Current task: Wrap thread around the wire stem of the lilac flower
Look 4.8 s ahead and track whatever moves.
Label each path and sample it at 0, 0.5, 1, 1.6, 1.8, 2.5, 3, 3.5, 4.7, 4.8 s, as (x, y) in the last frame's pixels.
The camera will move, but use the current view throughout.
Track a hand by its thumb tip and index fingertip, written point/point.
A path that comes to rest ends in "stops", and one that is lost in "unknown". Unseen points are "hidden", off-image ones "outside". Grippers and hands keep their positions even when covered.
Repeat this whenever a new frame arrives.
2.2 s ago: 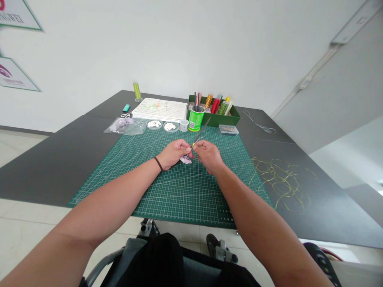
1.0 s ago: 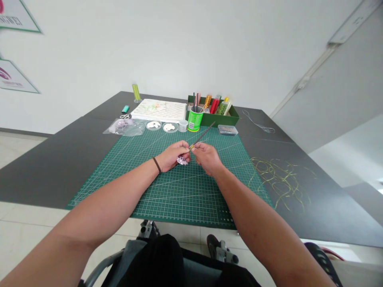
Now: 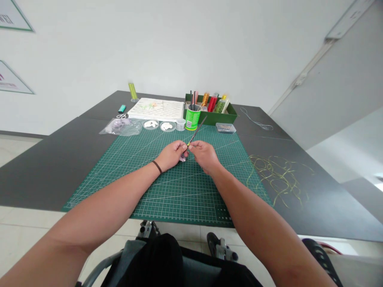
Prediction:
left hand: (189, 146)/(187, 152) (191, 146)/(184, 152) (188, 147)/(185, 153) (188, 147)/(189, 150) (185, 145)/(186, 145) (186, 145)/(185, 145) (186, 146)/(186, 145) (188, 146)/(187, 147) (191, 152)/(187, 151) (191, 152)/(187, 151)

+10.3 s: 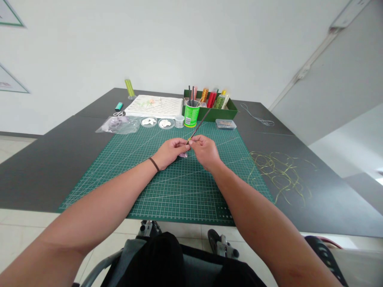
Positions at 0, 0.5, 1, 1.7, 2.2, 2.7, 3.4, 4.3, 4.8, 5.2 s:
left hand: (192, 147)/(189, 146) (187, 143)/(189, 145) (186, 143)/(187, 144) (187, 142)/(186, 143) (190, 143)/(187, 146) (190, 146)/(186, 150) (188, 148)/(186, 150) (191, 143)/(188, 148) (186, 143)/(185, 145) (184, 144)/(184, 143)

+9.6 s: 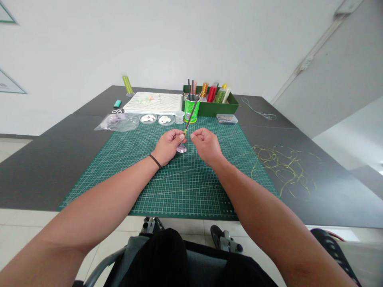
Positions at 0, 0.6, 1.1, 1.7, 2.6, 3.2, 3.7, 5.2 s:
lilac flower with wire stem: (184, 134) (187, 136) (190, 139) (193, 144) (191, 140) (184, 133) (186, 134) (189, 138)
thin green wrapping thread: (189, 134) (190, 134) (192, 136) (195, 141) (192, 137) (188, 134) (190, 134) (191, 137)
left hand: (186, 136)/(184, 137) (192, 137)/(187, 141) (191, 141)/(188, 143) (194, 146)/(188, 147) (192, 143)/(188, 145) (187, 135)/(182, 138) (190, 136)/(185, 139) (190, 141)/(188, 141)

